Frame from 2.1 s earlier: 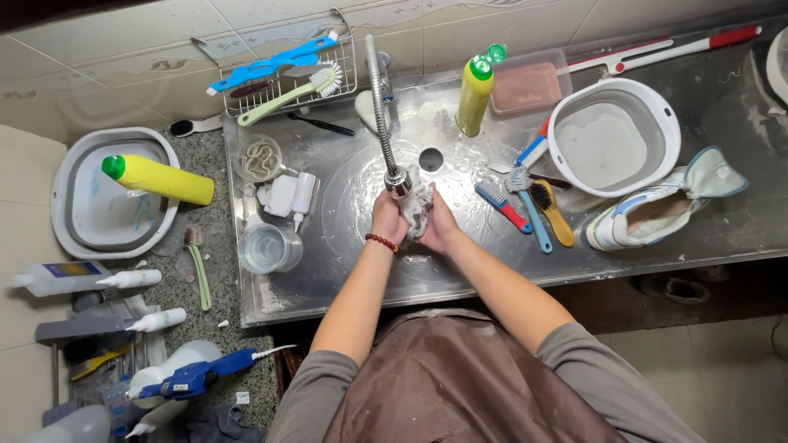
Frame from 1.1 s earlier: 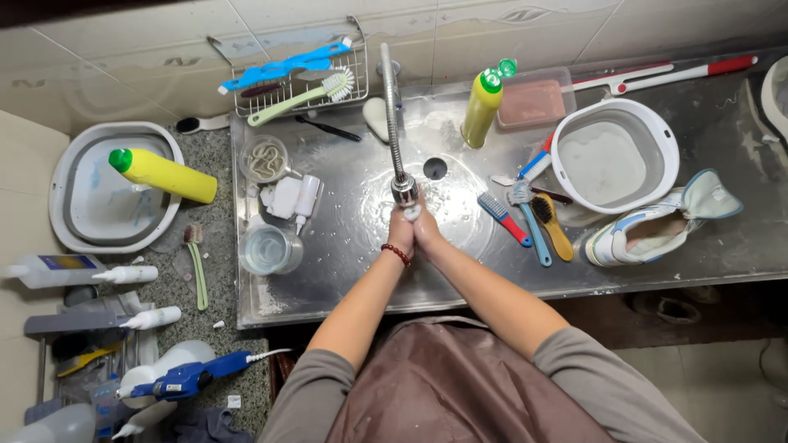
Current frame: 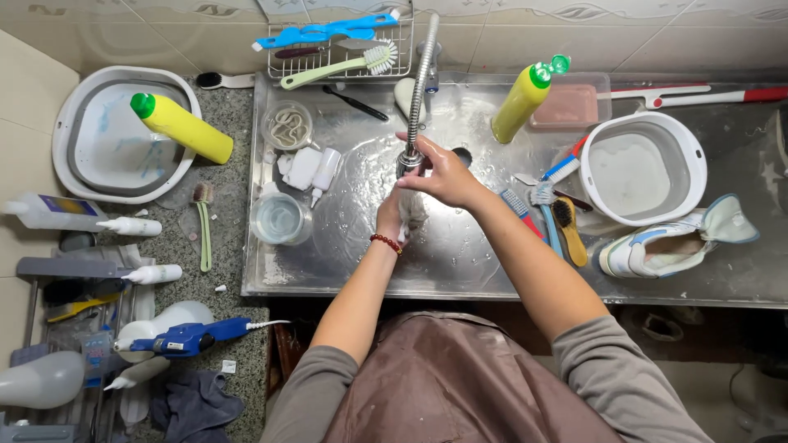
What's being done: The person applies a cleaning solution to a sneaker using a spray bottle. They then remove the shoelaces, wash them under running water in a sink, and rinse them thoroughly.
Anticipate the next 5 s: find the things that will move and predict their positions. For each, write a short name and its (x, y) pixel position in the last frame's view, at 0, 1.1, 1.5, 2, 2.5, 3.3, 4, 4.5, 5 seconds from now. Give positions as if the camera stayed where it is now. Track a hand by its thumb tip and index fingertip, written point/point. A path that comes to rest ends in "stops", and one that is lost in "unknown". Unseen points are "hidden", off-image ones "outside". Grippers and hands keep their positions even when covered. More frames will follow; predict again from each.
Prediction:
left hand: (397, 184)/(410, 186) (406, 197)/(400, 187) (406, 190)/(413, 186) (417, 194)/(423, 191) (405, 199)/(402, 190) (418, 208)/(417, 195) (403, 193)/(408, 195) (412, 196)/(416, 191) (420, 198)/(419, 191)
right hand: (405, 179)/(404, 138) (417, 188)/(406, 188) (405, 195)/(406, 182) (427, 175)/(410, 180) (433, 192)/(414, 191) (429, 178)/(419, 179) (422, 196)/(415, 201) (420, 184)/(408, 185) (426, 181)/(420, 183)

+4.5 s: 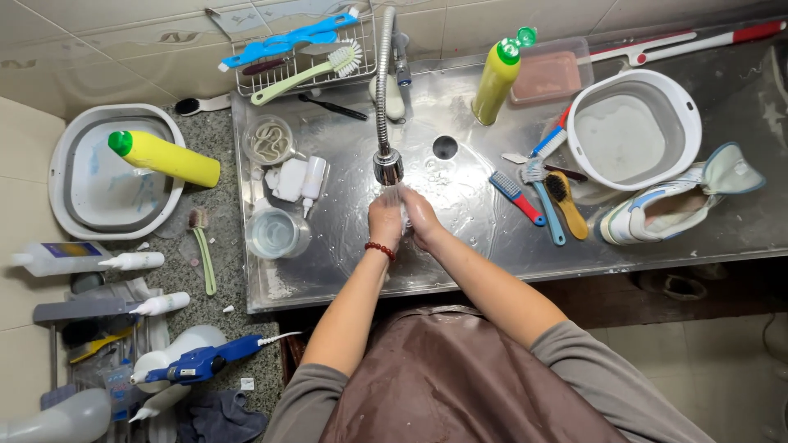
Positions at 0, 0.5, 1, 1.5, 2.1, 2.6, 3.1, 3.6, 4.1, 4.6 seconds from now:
left hand: (398, 198)/(402, 192) (405, 199)/(403, 192) (396, 202)/(400, 193) (379, 191)/(398, 184) (385, 184)/(401, 183) (375, 186)/(396, 184) (394, 199)/(402, 195) (389, 193)/(393, 186) (393, 200)/(388, 202) (383, 189)/(403, 182)
right hand: (403, 186)/(392, 187) (409, 181)/(405, 183) (409, 186)/(405, 187) (396, 184)/(399, 178) (410, 177)/(391, 184) (402, 189)/(391, 195) (405, 187)/(404, 183) (406, 185)/(396, 180) (408, 189)/(393, 194) (406, 174)/(402, 169)

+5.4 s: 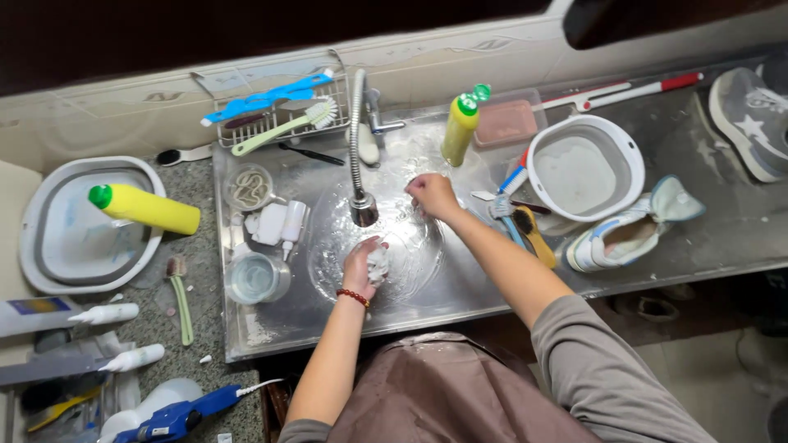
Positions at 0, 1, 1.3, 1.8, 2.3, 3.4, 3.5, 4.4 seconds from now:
bunch of white shoelaces: (378, 263) (376, 258) (383, 256) (422, 249) (429, 252) (402, 247) (395, 248) (397, 239)
white and grey collapsible basin: (585, 169) (582, 171) (575, 165) (521, 195) (490, 200) (530, 175) (549, 166) (581, 158)
left hand: (373, 241)/(375, 236) (362, 237)/(371, 239) (370, 234)/(381, 236) (414, 223)/(423, 230) (416, 232)/(436, 229) (402, 226)/(405, 228) (392, 227)/(395, 230) (379, 232)/(390, 228)
right hand: (408, 189)/(414, 183) (574, 211)/(569, 209) (573, 214)/(572, 212) (545, 253)/(550, 245) (525, 254)/(528, 249) (548, 232)/(554, 219) (560, 223)/(569, 212) (408, 243)/(411, 230)

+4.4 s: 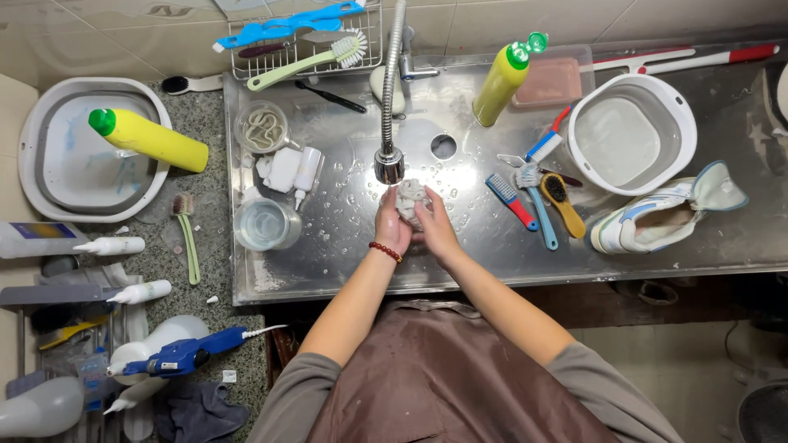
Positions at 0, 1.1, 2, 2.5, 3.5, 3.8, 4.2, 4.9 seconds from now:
bunch of white shoelaces: (411, 201) (413, 218) (409, 207) (405, 236) (405, 228) (406, 217) (420, 220) (396, 241)
left hand: (393, 192)/(405, 188) (400, 197)/(409, 207) (403, 186)/(413, 202) (392, 186)/(398, 199) (384, 208)/(393, 216) (401, 197)/(413, 209) (410, 211)/(412, 212) (370, 252)/(371, 232)
right hand: (424, 207)/(428, 193) (409, 184)/(409, 202) (416, 190)/(416, 202) (414, 198)/(415, 208) (410, 205)/(416, 207) (414, 193)/(412, 209) (420, 192)/(415, 202) (432, 238)/(421, 224)

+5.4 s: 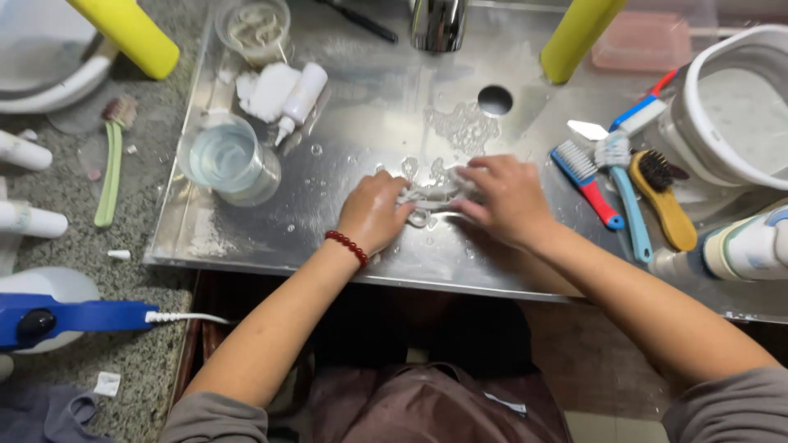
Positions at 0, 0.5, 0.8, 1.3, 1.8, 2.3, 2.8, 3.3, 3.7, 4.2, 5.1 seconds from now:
bunch of white shoelaces: (431, 197) (437, 209) (436, 188) (438, 203) (433, 185) (437, 182) (440, 182) (431, 178) (425, 210) (449, 193) (429, 192)
left hand: (415, 200)/(407, 181) (425, 185)/(432, 184) (419, 158)/(425, 174) (406, 152)/(400, 173) (403, 182)/(403, 178) (399, 191)/(387, 162) (433, 163)/(440, 173) (421, 168)/(435, 184) (421, 163)/(433, 173) (432, 168)/(441, 178) (409, 186)/(405, 187)
right hand: (458, 200)/(462, 178) (446, 179)/(437, 177) (447, 165)/(438, 173) (451, 172)/(466, 180) (460, 187)/(454, 176) (481, 196)/(486, 167) (452, 154)/(440, 171) (439, 156)/(431, 174) (428, 183)/(427, 189) (441, 172)/(430, 186) (438, 190)/(445, 186)

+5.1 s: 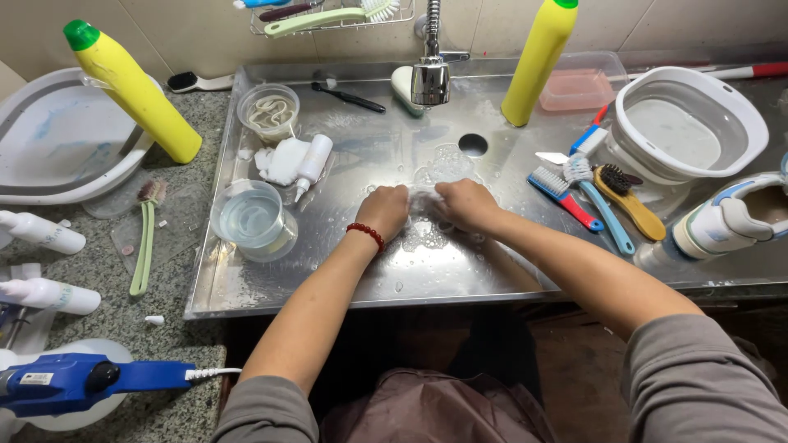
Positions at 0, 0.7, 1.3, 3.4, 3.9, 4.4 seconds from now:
bunch of white shoelaces: (425, 204) (426, 182) (390, 180) (491, 193) (484, 215) (474, 217)
left hand: (406, 200)/(402, 202) (339, 148)/(342, 163) (371, 144)/(375, 145) unknown
right hand: (433, 201)/(439, 199) (514, 170)/(516, 166) (390, 183)/(383, 149) (506, 150)/(517, 157) (454, 96)/(459, 104) (434, 61)/(433, 60)

